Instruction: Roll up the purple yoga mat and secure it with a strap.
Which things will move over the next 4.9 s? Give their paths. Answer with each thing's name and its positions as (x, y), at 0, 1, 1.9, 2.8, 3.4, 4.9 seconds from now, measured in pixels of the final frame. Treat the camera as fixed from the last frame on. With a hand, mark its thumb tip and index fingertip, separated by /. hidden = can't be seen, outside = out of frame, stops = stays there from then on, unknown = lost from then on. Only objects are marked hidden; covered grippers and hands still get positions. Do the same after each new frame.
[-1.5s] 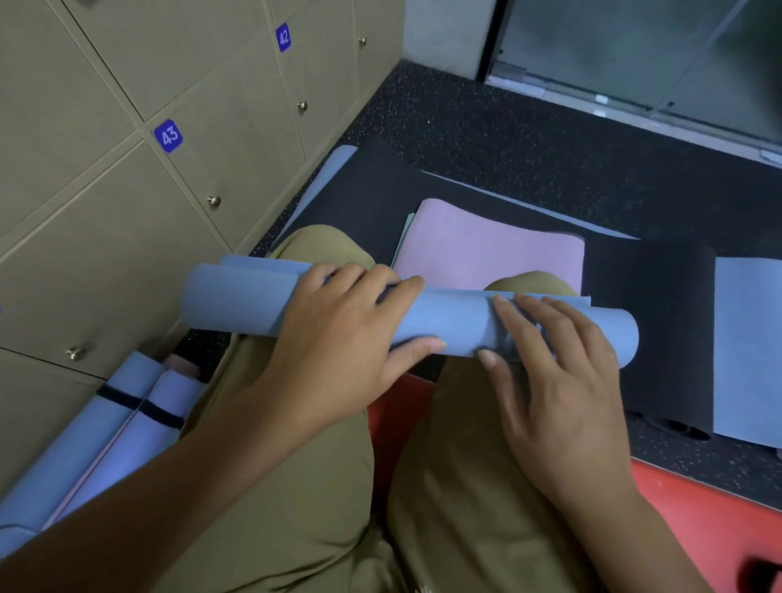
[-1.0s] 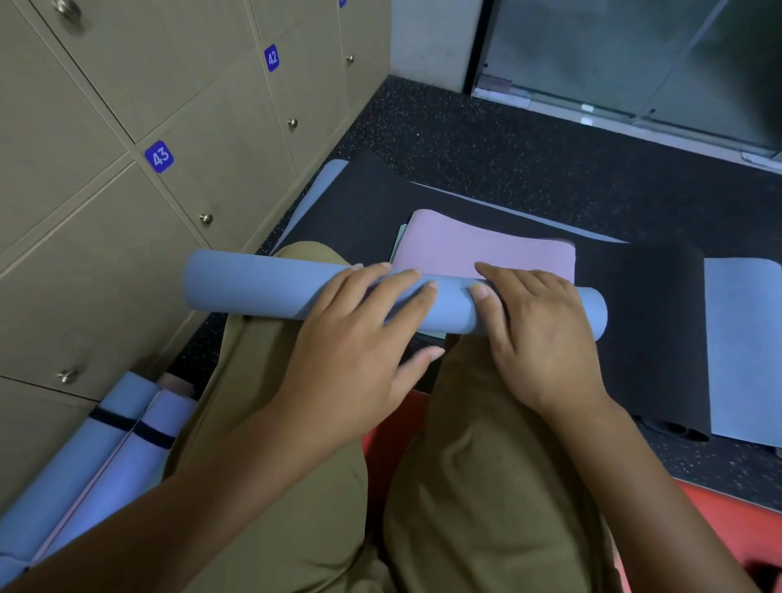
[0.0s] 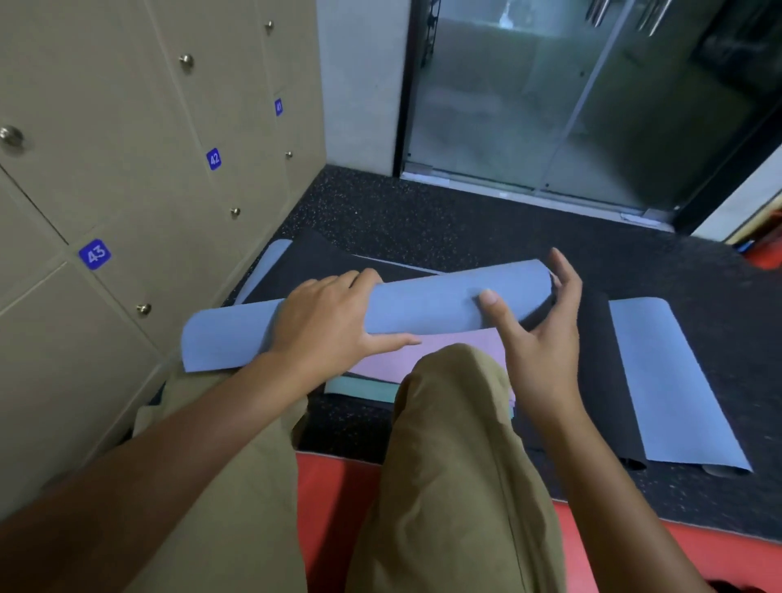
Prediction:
light blue yoga mat: (373, 313) (374, 391) (484, 443) (496, 447) (501, 442) (491, 444)
black elastic strap: hidden hidden outside outside (709, 584) outside
left hand: (420, 339)/(372, 295) (418, 424)/(381, 343) (622, 497)/(562, 396) (638, 485)/(575, 412) (634, 486)/(571, 415) (637, 500)/(577, 421)
right hand: (489, 293)/(549, 251) (396, 339)/(417, 249) (725, 471)/(744, 395) outside outside (737, 478)/(743, 409)

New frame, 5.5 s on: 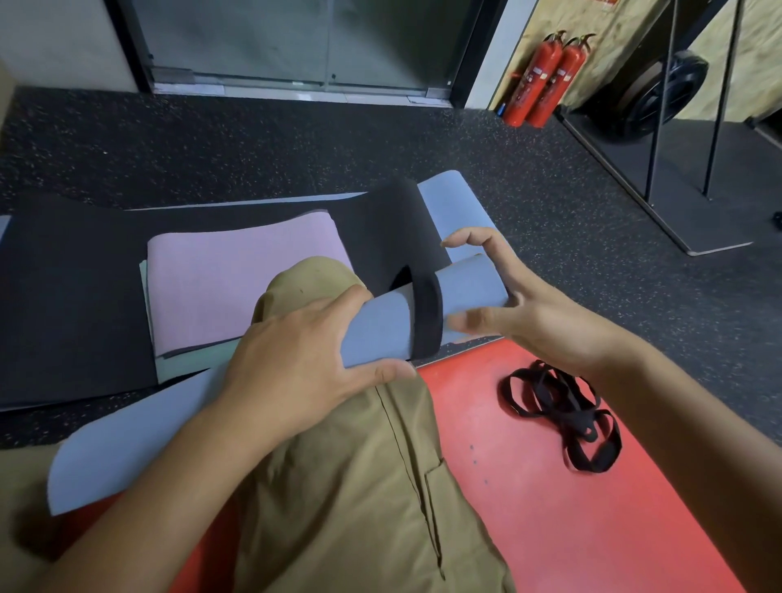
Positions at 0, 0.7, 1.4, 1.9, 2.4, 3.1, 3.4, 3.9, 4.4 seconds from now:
light blue yoga mat: (287, 373) (277, 361) (271, 353) (280, 351) outside hidden outside outside outside
black elastic strap: (425, 313) (425, 313) (372, 332) (285, 295) (169, 244) outside outside outside outside
left hand: (420, 365)/(368, 309) (451, 350)/(398, 265) (438, 338)/(393, 299) (451, 316)/(398, 258) (89, 283)/(74, 108) outside outside outside outside
right hand: (451, 323)/(441, 250) (453, 303)/(462, 261) (460, 286)/(458, 248) (437, 249)/(439, 219) (216, 151)/(226, 131) outside outside outside outside

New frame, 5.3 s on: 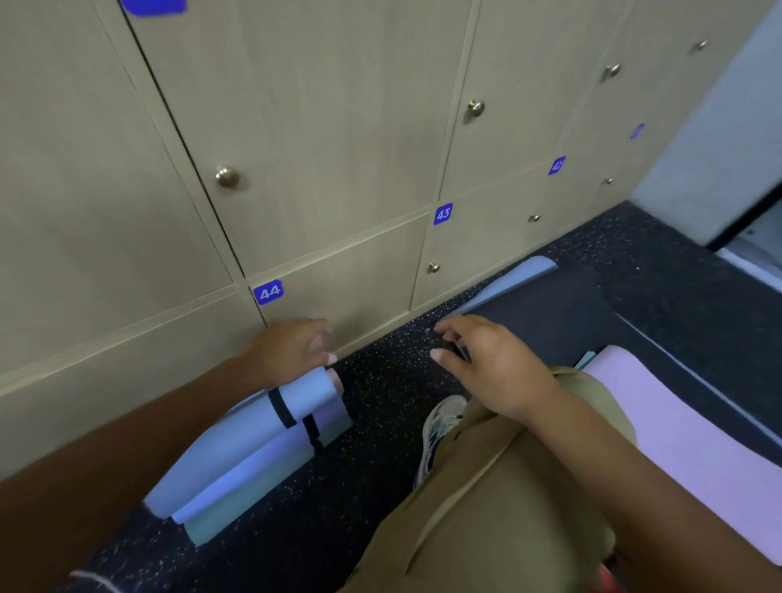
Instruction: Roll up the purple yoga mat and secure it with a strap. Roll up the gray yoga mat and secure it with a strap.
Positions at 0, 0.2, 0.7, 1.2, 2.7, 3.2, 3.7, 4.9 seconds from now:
purple yoga mat: (690, 446) (690, 446) (690, 446) (690, 446) (690, 446) outside outside outside
left hand: (333, 357)/(329, 336) (400, 339)/(400, 316) (705, 443)/(697, 399) outside outside unknown
right hand: (434, 348)/(436, 327) (500, 323)/(502, 299) outside outside outside outside outside outside

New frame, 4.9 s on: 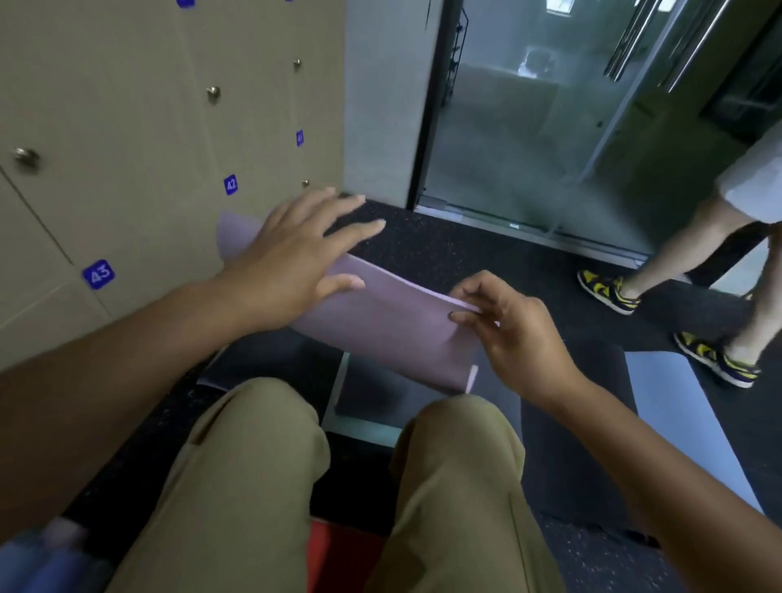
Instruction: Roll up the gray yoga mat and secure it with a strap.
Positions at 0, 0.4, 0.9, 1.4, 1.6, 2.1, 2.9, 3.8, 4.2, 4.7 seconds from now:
purple yoga mat: (373, 312) (331, 384) (307, 450) (301, 557) outside outside (275, 575) (283, 551) (288, 553) (280, 554)
left hand: (362, 281)/(372, 227) (305, 387)/(289, 396) outside/(246, 592) outside outside outside outside outside outside outside
right hand: (457, 315)/(458, 306) (447, 437)/(448, 423) outside outside outside outside outside outside outside outside

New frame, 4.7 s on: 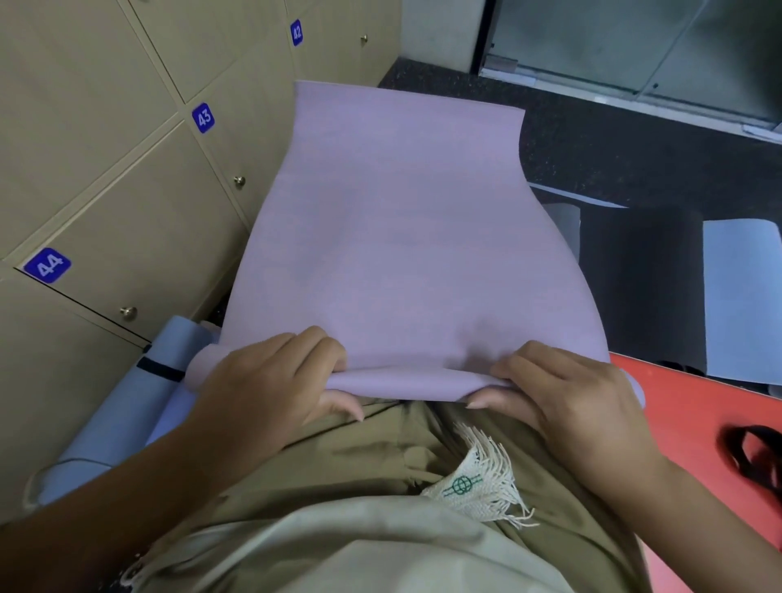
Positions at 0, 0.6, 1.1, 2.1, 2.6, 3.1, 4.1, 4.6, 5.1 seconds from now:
purple yoga mat: (411, 254) (401, 244) (400, 230) (406, 221) (403, 205) (404, 202) (405, 186) (411, 181) (410, 175)
left hand: (374, 406)/(322, 372) (379, 358)/(315, 349) (373, 330)/(338, 333) (358, 309)/(342, 317) (359, 280)/(346, 292) (367, 277)/(352, 280) (381, 263)/(366, 239) (386, 234)/(378, 228) (406, 251)/(382, 221)
right hand: (479, 380)/(507, 382) (460, 356)/(516, 354) (461, 339)/(490, 333) (485, 322)/(496, 321) (477, 288)/(488, 297) (491, 279)/(502, 287) (481, 235)/(492, 247) (480, 273)/(488, 229) (486, 235)/(485, 216)

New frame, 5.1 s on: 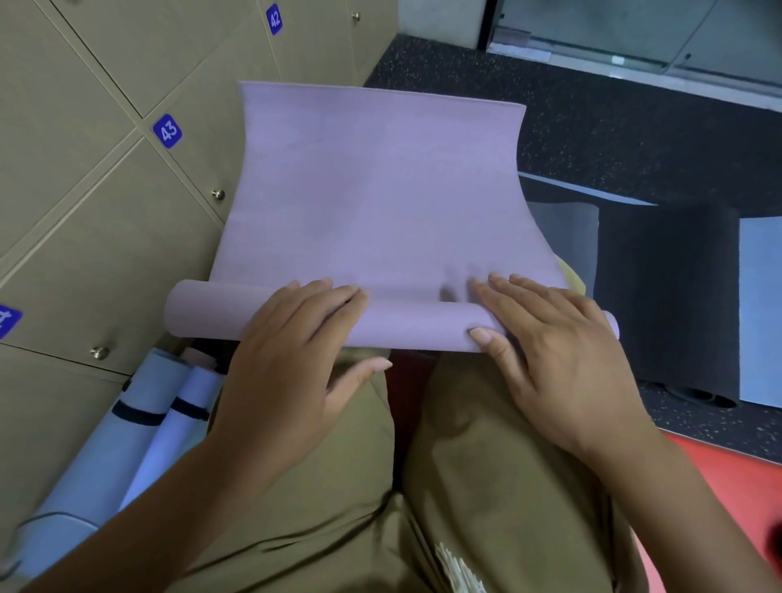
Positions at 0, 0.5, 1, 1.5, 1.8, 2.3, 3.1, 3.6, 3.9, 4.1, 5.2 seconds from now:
purple yoga mat: (386, 242) (390, 232) (386, 226) (387, 214) (392, 210) (388, 207) (397, 203) (401, 200) (414, 168) (413, 172) (406, 584)
left hand: (380, 348)/(353, 298) (381, 288)/(363, 283) (384, 279)/(375, 261) (403, 277)/(384, 242) (408, 247)/(393, 235) (387, 254)/(370, 212) (397, 197)/(377, 195) (394, 215)/(352, 184) (409, 168)/(356, 140) (399, 215)/(361, 140) outside/(357, 568)
right hand: (484, 323)/(484, 285) (490, 339)/(497, 291) (499, 292)/(484, 260) (472, 285)/(486, 243) (463, 288)/(477, 240) (467, 234)/(467, 216) (442, 231)/(463, 200) (433, 234)/(454, 192) (465, 208)/(482, 148) (482, 221)/(498, 148) outside/(507, 555)

